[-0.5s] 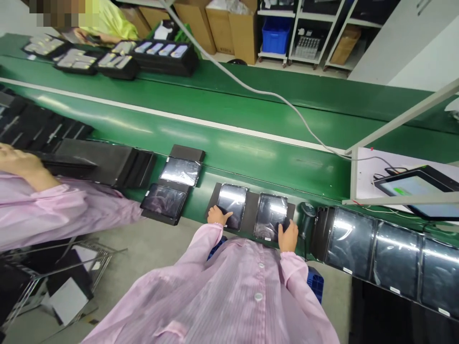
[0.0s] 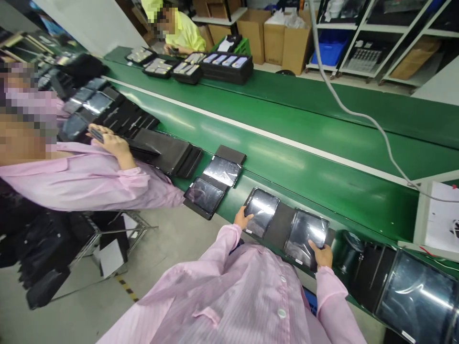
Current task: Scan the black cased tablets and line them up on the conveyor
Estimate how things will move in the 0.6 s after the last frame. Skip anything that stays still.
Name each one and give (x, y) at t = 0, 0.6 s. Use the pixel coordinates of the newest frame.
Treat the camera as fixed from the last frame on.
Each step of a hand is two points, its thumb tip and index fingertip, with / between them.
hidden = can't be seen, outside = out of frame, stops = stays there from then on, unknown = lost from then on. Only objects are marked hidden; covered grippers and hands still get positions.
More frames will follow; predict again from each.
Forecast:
black cased tablet: (306, 238) (282, 227)
right hand: (309, 239)/(317, 243) (291, 229)/(291, 230)

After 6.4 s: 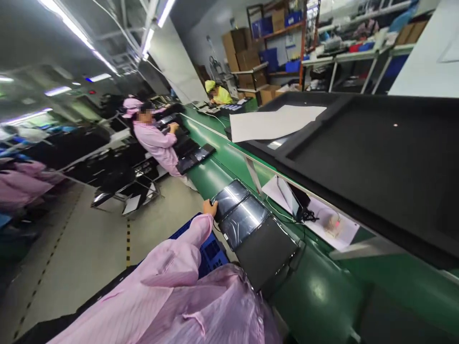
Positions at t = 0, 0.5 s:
dark foam sheet: (264, 252) (259, 245)

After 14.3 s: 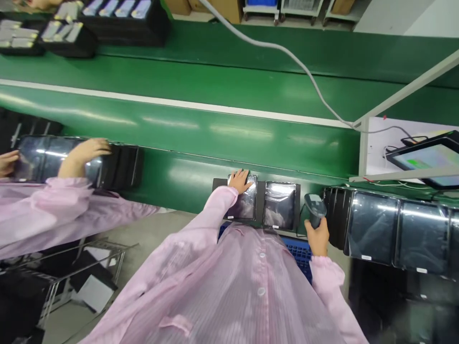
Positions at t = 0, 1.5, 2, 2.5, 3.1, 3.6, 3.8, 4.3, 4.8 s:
black cased tablet: (242, 197) (232, 199) (232, 199) (232, 199) (232, 199) (229, 192) (227, 192) (200, 197) (201, 196)
black cased tablet: (279, 205) (279, 205) (279, 205) (279, 205) (279, 205) (279, 205) (266, 202) (249, 201) (233, 201)
handheld barcode scanner: (314, 209) (239, 237) (238, 237) (275, 229) (304, 207) (308, 198) (306, 203) stops
right hand: (306, 220)/(311, 216) (233, 246)/(240, 239) (232, 246)/(239, 239) (262, 235)/(270, 237) (297, 211)/(299, 211) (302, 204)/(310, 203) (285, 207)/(296, 205) unknown

